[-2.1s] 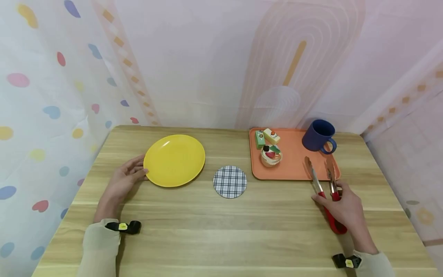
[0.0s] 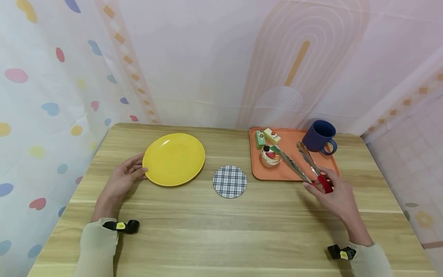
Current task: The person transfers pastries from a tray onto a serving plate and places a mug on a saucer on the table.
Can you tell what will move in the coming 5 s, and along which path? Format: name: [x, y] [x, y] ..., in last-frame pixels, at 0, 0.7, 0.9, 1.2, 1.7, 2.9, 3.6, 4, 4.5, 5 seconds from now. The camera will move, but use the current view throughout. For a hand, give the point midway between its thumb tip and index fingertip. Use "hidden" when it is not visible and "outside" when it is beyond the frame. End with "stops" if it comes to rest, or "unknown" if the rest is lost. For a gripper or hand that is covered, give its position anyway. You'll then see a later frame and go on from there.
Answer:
metal tongs with red handles: [315, 178] [304, 178] [301, 177] [296, 177] [292, 176] [290, 175] [284, 170] [275, 168] [267, 164] [256, 163]
round fruit-topped tart: [271, 156] [271, 156] [271, 156] [271, 156] [271, 156] [270, 155] [263, 151] [256, 149] [245, 144] [234, 144]
right hand: [299, 175] [286, 175] [284, 174] [280, 173] [276, 173] [274, 174] [268, 170] [260, 168] [251, 163] [241, 163]

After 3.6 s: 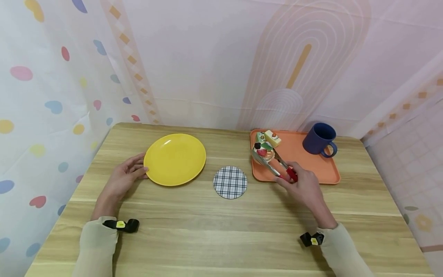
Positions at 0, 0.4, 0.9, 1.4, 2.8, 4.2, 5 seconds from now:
metal tongs with red handles: [284, 172] [276, 169] [267, 165] [256, 164] [230, 162] [209, 155] [196, 151]
round fruit-topped tart: [264, 152] [256, 150] [246, 145] [235, 145] [207, 145] [185, 142] [173, 139]
right hand: [268, 171] [261, 169] [251, 164] [241, 164] [215, 162] [194, 157] [183, 152]

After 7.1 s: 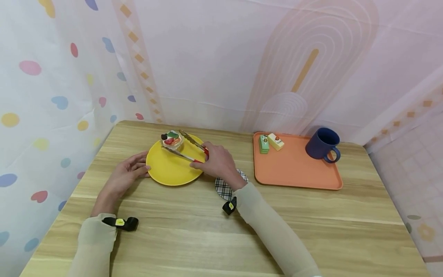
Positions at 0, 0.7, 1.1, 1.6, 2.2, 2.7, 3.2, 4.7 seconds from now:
metal tongs with red handles: [200, 155] [209, 158] [215, 160] [223, 160] [235, 158] [247, 157] [259, 156] [281, 161]
right hand: [187, 156] [195, 160] [200, 160] [208, 159] [221, 156] [232, 155] [245, 154] [266, 160]

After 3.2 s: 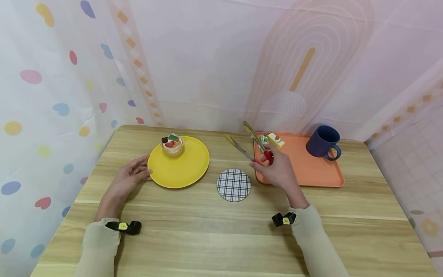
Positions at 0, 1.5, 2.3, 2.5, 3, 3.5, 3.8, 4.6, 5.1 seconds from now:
metal tongs with red handles: [260, 156] [282, 160] [279, 163] [280, 163] [280, 163] [280, 162] [279, 162] [277, 163] [276, 161]
right hand: [246, 154] [267, 160] [266, 162] [266, 162] [266, 163] [266, 162] [266, 162] [264, 161] [262, 161]

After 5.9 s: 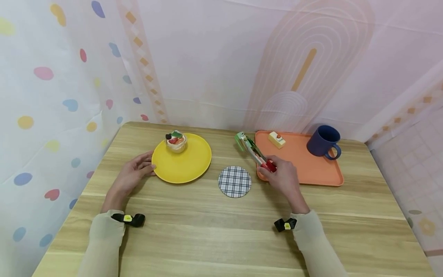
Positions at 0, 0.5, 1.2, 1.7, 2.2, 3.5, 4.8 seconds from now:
metal tongs with red handles: [265, 162] [255, 163] [243, 163] [232, 166] [223, 167] [203, 176] [209, 177]
green cake slice: [242, 141] [232, 142] [217, 143] [204, 146] [194, 149] [175, 164] [176, 164]
right hand: [250, 163] [241, 164] [229, 163] [219, 167] [209, 168] [190, 178] [195, 179]

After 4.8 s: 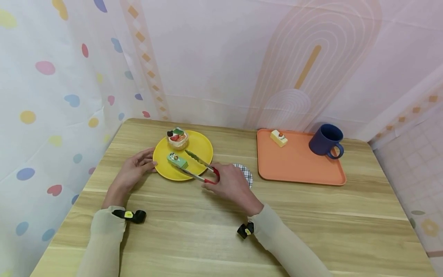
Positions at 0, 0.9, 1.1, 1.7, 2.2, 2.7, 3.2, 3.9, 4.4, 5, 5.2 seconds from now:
metal tongs with red handles: [210, 175] [219, 170] [223, 168] [237, 162] [246, 159] [256, 156] [265, 154] [275, 153] [283, 151] [290, 154] [292, 154]
right hand: [196, 177] [206, 171] [210, 169] [223, 162] [232, 158] [242, 155] [251, 153] [261, 151] [269, 150] [276, 153] [278, 154]

